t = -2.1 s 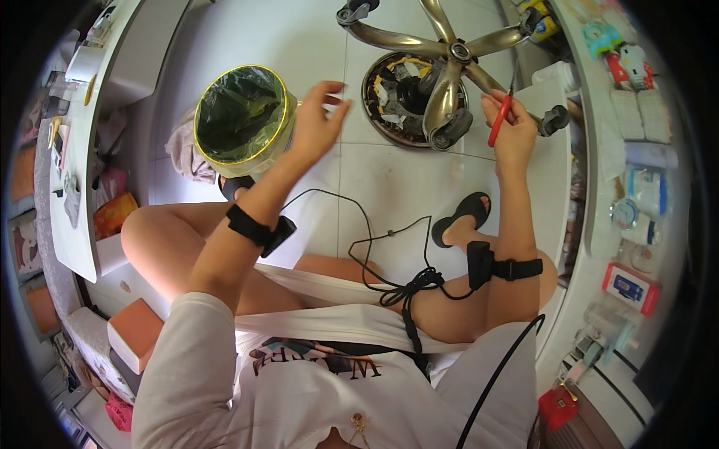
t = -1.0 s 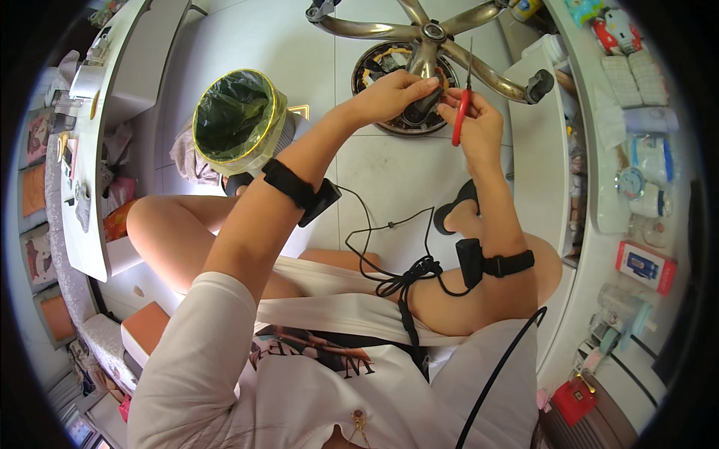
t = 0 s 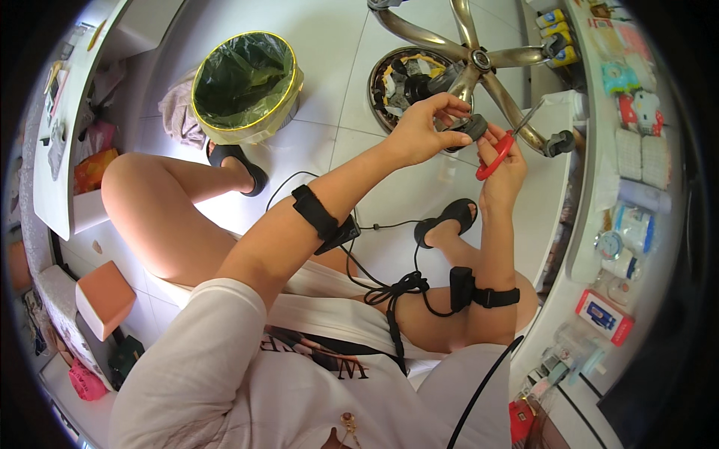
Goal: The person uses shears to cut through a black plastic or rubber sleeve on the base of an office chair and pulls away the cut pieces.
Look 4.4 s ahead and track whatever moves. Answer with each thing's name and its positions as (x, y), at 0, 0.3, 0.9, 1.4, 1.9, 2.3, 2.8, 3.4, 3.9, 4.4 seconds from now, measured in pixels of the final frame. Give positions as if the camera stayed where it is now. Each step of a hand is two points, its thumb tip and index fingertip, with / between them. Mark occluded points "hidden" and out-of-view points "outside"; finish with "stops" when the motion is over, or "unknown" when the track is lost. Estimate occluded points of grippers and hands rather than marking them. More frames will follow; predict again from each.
red-handled scissors: (509, 139) (508, 134) (465, 180) (459, 177) (462, 173) (463, 180) (466, 179) (466, 184) (466, 180) (469, 178)
left hand: (468, 143)/(467, 111) (460, 138)/(463, 117) (450, 128)/(453, 112) (449, 128)/(450, 112) (450, 131)/(449, 114) (452, 133)/(451, 116) (455, 136)/(453, 118) stops
right hand: (481, 138)/(490, 126) (483, 132)/(489, 123) (462, 174)/(446, 202) (458, 168)/(443, 198) (463, 160)/(450, 194) (459, 171)/(450, 202) (453, 167)/(452, 199) (458, 177)/(455, 207) (459, 170)/(454, 203) (466, 165)/(461, 207)

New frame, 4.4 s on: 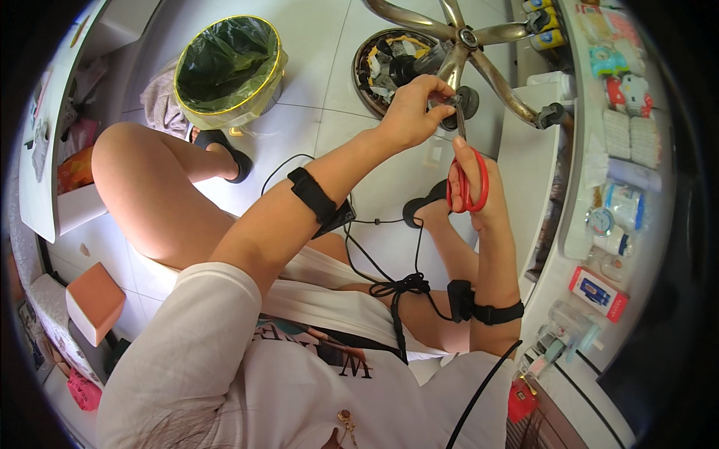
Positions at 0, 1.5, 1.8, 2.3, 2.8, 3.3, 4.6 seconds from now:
red-handled scissors: (464, 150) (489, 111) (488, 111) (491, 115) (490, 115) (493, 127) (483, 106)
left hand: (450, 111)/(449, 95) (453, 94)/(447, 89) (449, 91)/(442, 87) (444, 93)/(439, 99) (440, 85)/(439, 90) (305, 37)/(307, 42) (435, 103)/(426, 104)
right hand: (460, 138)/(456, 180) (467, 110)/(475, 98) (467, 109)/(473, 99) (468, 107)/(473, 101) (468, 112)/(471, 104) (472, 115)/(475, 107) (460, 97)/(463, 103)

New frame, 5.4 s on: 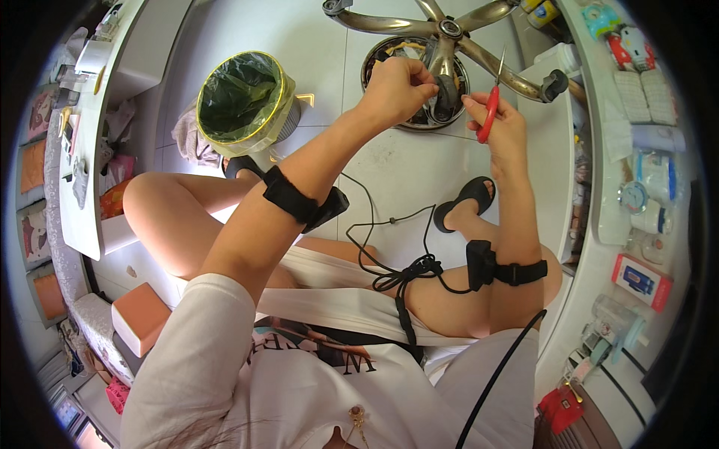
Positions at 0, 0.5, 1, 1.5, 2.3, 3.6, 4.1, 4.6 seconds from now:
red-handled scissors: (494, 98) (481, 94) (478, 94) (475, 94) (466, 151) (459, 144) stops
left hand: (434, 89)/(425, 86) (426, 82)/(417, 83) (428, 86)/(419, 91) (423, 86)/(418, 84) (321, 85)/(314, 64) (441, 113)/(435, 87) stops
right hand: (465, 99)/(471, 96) (454, 92)/(460, 96) (453, 90)/(456, 91) (449, 91)/(455, 93) (462, 152)/(458, 170) (452, 139)/(452, 172) stops

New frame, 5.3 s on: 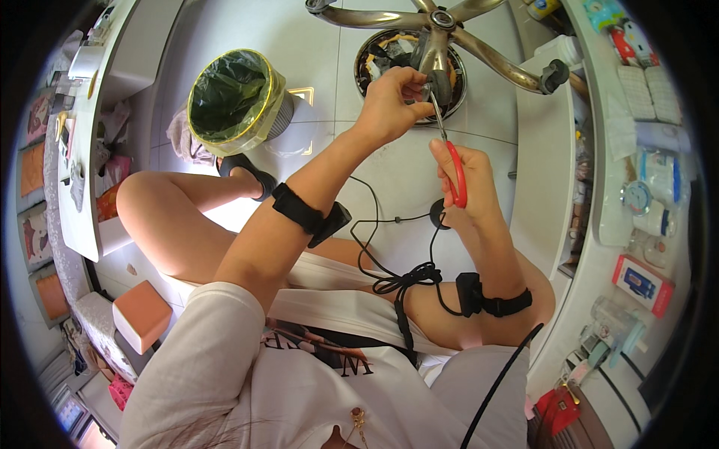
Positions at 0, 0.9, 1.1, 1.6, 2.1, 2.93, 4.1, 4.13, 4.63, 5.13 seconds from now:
red-handled scissors: (448, 146) (450, 145) (449, 144) (461, 137) (487, 125) (474, 82) stops
left hand: (434, 111)/(421, 80) (435, 112)/(422, 80) (435, 112)/(422, 80) (438, 114)/(423, 84) (435, 105)/(430, 80) (433, 96)/(439, 86) (425, 96)/(428, 92) (424, 97)/(428, 92) (434, 94)/(432, 84) (427, 86)/(419, 87)
right hand: (432, 142)/(443, 178) (440, 138)/(443, 178) (438, 138)/(442, 177) (450, 125)/(448, 165) (466, 116)/(461, 126) (451, 85)/(453, 79) (451, 76)/(449, 85) (451, 76)/(450, 85) (449, 76)/(449, 84) (443, 88)/(447, 83)

